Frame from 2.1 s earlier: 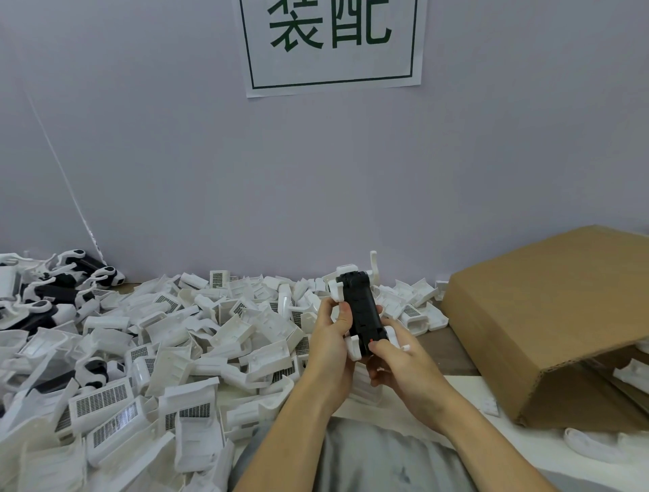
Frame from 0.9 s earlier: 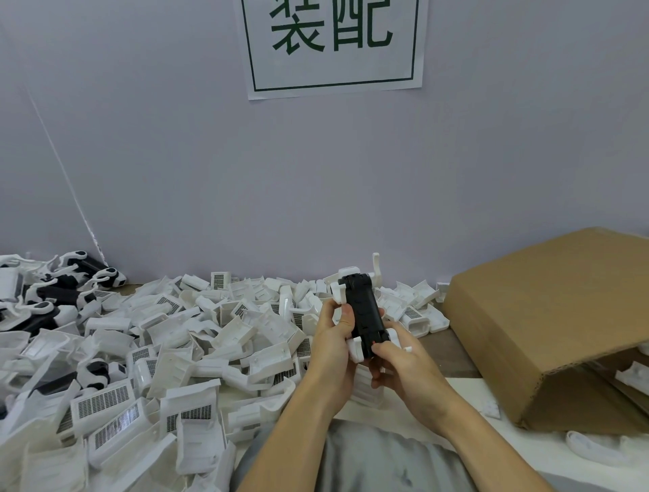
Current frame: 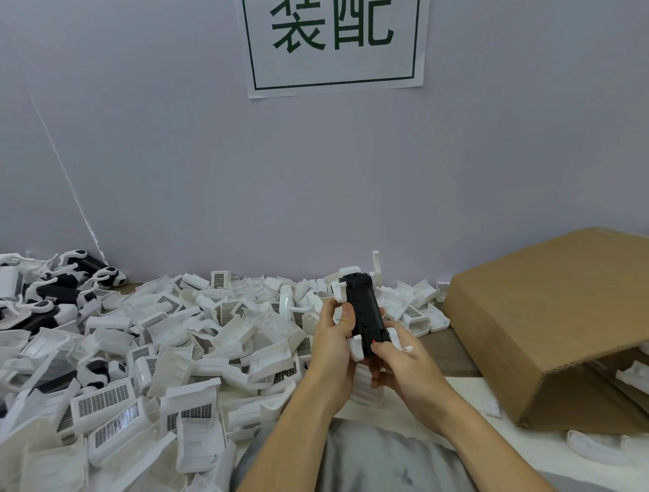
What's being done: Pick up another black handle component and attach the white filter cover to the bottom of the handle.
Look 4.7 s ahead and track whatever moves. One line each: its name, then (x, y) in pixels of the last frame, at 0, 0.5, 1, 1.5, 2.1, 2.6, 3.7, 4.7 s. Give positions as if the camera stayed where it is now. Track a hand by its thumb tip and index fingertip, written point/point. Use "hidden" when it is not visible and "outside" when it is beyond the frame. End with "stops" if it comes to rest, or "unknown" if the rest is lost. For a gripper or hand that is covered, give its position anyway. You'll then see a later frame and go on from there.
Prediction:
black handle body with white legs: (364, 314) (365, 316) (365, 314) (303, 304) (335, 301) (330, 308) (375, 323) (378, 320)
white filter cover with grille: (366, 387) (366, 387) (366, 387) (366, 387) (371, 379) (385, 365) (422, 330) (387, 311)
left hand: (351, 300)/(359, 301) (351, 301)/(358, 303) (352, 300)/(364, 306) (304, 281)/(314, 276) (352, 293)/(352, 298) (333, 281)/(341, 290) (379, 309)/(372, 305) (361, 305)/(388, 304)
right hand: (369, 345)/(358, 332) (365, 347)/(357, 329) (371, 345)/(357, 330) (373, 347)/(363, 324) (379, 371)/(364, 350) (397, 352)/(389, 346) (425, 340)/(423, 306) (384, 312)/(391, 292)

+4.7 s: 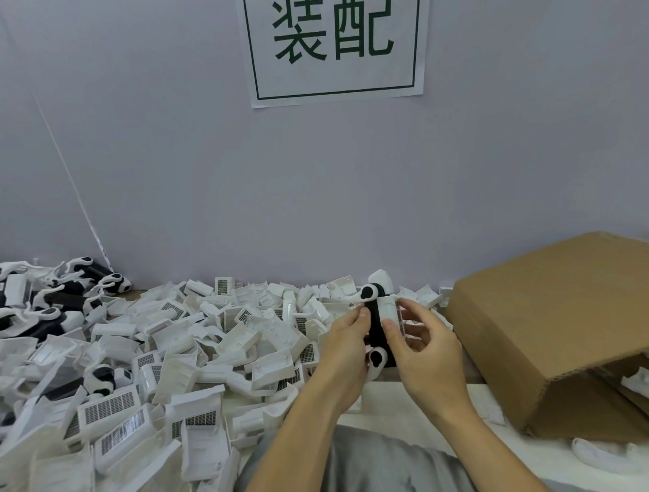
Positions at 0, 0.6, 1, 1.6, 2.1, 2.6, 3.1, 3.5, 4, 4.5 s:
black handle body with white legs: (380, 327) (372, 324) (375, 326) (387, 335) (388, 334) (388, 328) (383, 326) (377, 314) (402, 317) (387, 322)
white filter cover with grille: (389, 318) (386, 323) (377, 329) (388, 337) (390, 335) (387, 329) (383, 323) (375, 309) (406, 303) hidden
left hand: (364, 311)/(391, 310) (378, 308)/(393, 306) (383, 313)/(380, 306) (374, 306)/(393, 315) (378, 304)/(397, 317) (377, 316)/(387, 308) (381, 327)/(385, 308) (374, 306)/(375, 313) (341, 295)/(345, 278) (382, 302)/(372, 283)
right hand: (386, 319)/(393, 299) (370, 327)/(386, 303) (388, 320)/(382, 311) (393, 310)/(372, 325) (395, 312)/(375, 324) (392, 324)/(381, 319) (390, 326)/(381, 313) (368, 330)/(380, 309) (423, 309)/(412, 313) (421, 313)/(390, 321)

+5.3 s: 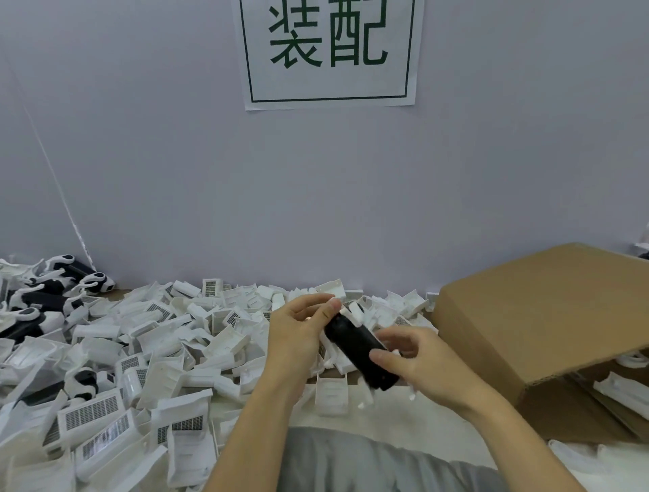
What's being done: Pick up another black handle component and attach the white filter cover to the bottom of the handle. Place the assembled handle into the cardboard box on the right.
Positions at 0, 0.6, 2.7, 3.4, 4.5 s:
black handle body with white legs: (359, 348) (396, 321) hidden hidden hidden
black handle body with white legs: (43, 301) hidden (16, 293) (215, 237) (383, 325)
left hand: (338, 300)/(337, 298) (323, 306)/(342, 321) (47, 307)/(33, 304) (194, 204)/(206, 220) (374, 307)/(381, 332)
right hand: (370, 350)/(364, 337) (397, 312)/(384, 331) (364, 342)/(343, 334) (387, 356)/(368, 351) (365, 349)/(368, 324)

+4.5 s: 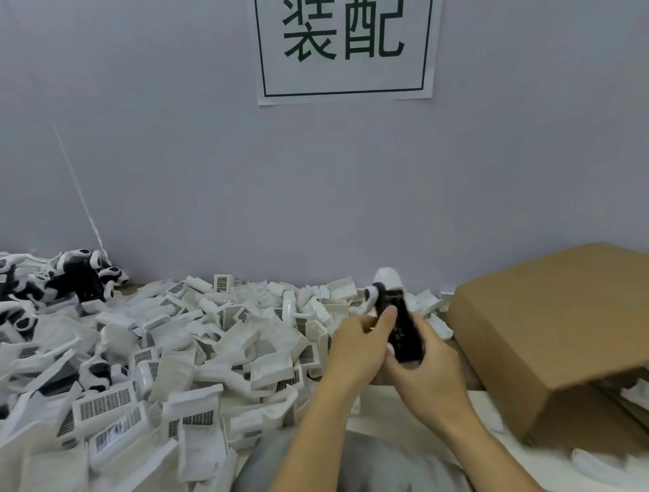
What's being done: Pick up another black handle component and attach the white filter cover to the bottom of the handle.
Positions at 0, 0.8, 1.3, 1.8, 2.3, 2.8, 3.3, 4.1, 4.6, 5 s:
black handle body with white legs: (400, 323) (387, 317) (400, 323) (409, 337) (364, 303) (340, 311) (372, 320) (370, 324) (373, 323) (367, 329)
left hand: (387, 305)/(394, 331) (392, 312)/(395, 309) (388, 340)/(401, 330) (392, 355)/(403, 344) (353, 298)/(367, 301) (348, 292)/(360, 305) (364, 302)/(393, 318) (359, 308)/(389, 322) (361, 311)/(381, 323) (357, 315)/(386, 329)
right hand: (378, 348)/(381, 322) (368, 353)/(379, 335) (391, 331)/(399, 312) (403, 316)/(413, 314) (407, 323)/(404, 305) (409, 325)/(387, 316) (369, 347)/(361, 328) (369, 352)/(358, 327) (368, 354)/(361, 333) (365, 357)/(354, 338)

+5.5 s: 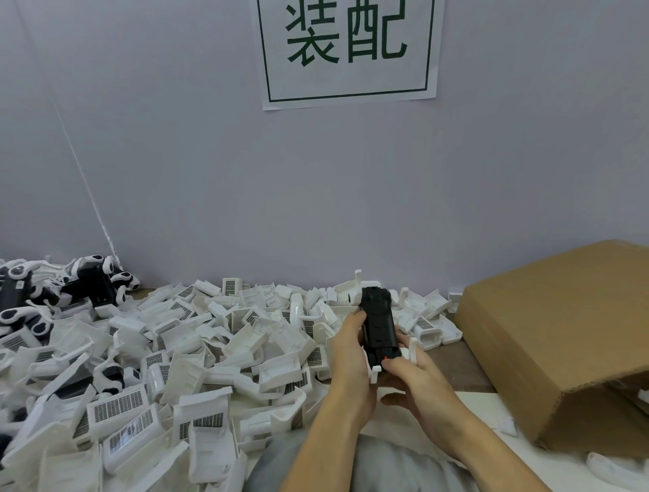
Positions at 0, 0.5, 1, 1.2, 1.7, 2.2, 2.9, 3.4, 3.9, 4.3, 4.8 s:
black handle body with white legs: (379, 328) (326, 301) (328, 304) (335, 302) (381, 326) (404, 335) (412, 332) (386, 330) (408, 340) (406, 342) (396, 330)
white filter cover with grille: (356, 402) (356, 402) (379, 394) (389, 365) (440, 334) (414, 343) (420, 335) (387, 332) (411, 344) (408, 346) (398, 329)
left hand: (367, 313)/(389, 326) (323, 293)/(340, 289) (342, 287)/(346, 295) (353, 291)/(353, 301) (382, 328)/(377, 317) (410, 338)/(407, 321) (400, 325)/(430, 332) (388, 313)/(400, 319) (403, 317)/(418, 335) (398, 318)/(412, 342) (394, 330)/(405, 327)
right hand: (377, 358)/(368, 336) (407, 360)/(390, 336) (361, 396)/(356, 395) (398, 338)/(397, 359) (435, 320)/(436, 314) (425, 320)/(420, 315) (412, 317)/(415, 316) (398, 328)/(391, 313) (412, 319)/(392, 316) (407, 319)/(391, 325) (401, 328)/(393, 324)

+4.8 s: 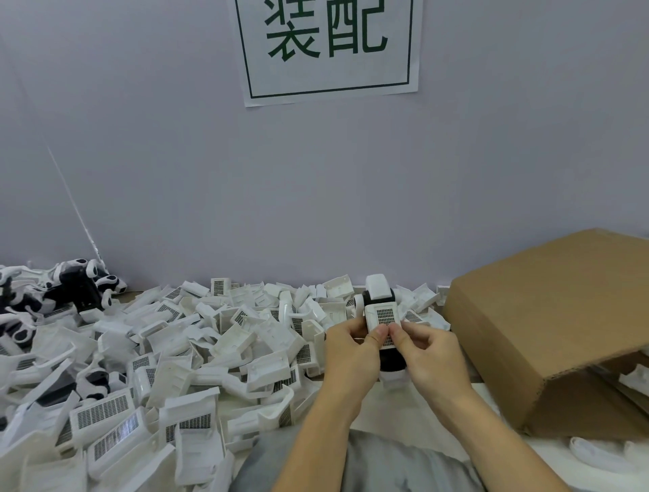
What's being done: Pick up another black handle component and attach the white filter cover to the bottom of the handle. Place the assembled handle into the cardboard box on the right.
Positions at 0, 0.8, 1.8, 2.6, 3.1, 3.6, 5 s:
black handle body with white legs: (383, 325) (363, 313) (400, 321) (372, 330) (446, 270) hidden hidden
white filter cover with grille: (383, 324) (361, 307) hidden hidden hidden hidden hidden
black handle body with white legs: (92, 383) (92, 383) (92, 383) (92, 383) (92, 383) (92, 383) (81, 359)
left hand: (381, 325)/(392, 321) (369, 306)/(373, 320) (379, 302)/(369, 289) (342, 296)/(346, 302) (332, 296)/(347, 296) (371, 317)/(385, 315) (78, 320)/(80, 344)
right hand: (388, 322)/(379, 318) (359, 341)/(371, 309) (425, 318)/(401, 314) (398, 319)/(404, 340) (444, 280)/(444, 294) (453, 302)/(437, 293) (404, 360)/(381, 358)

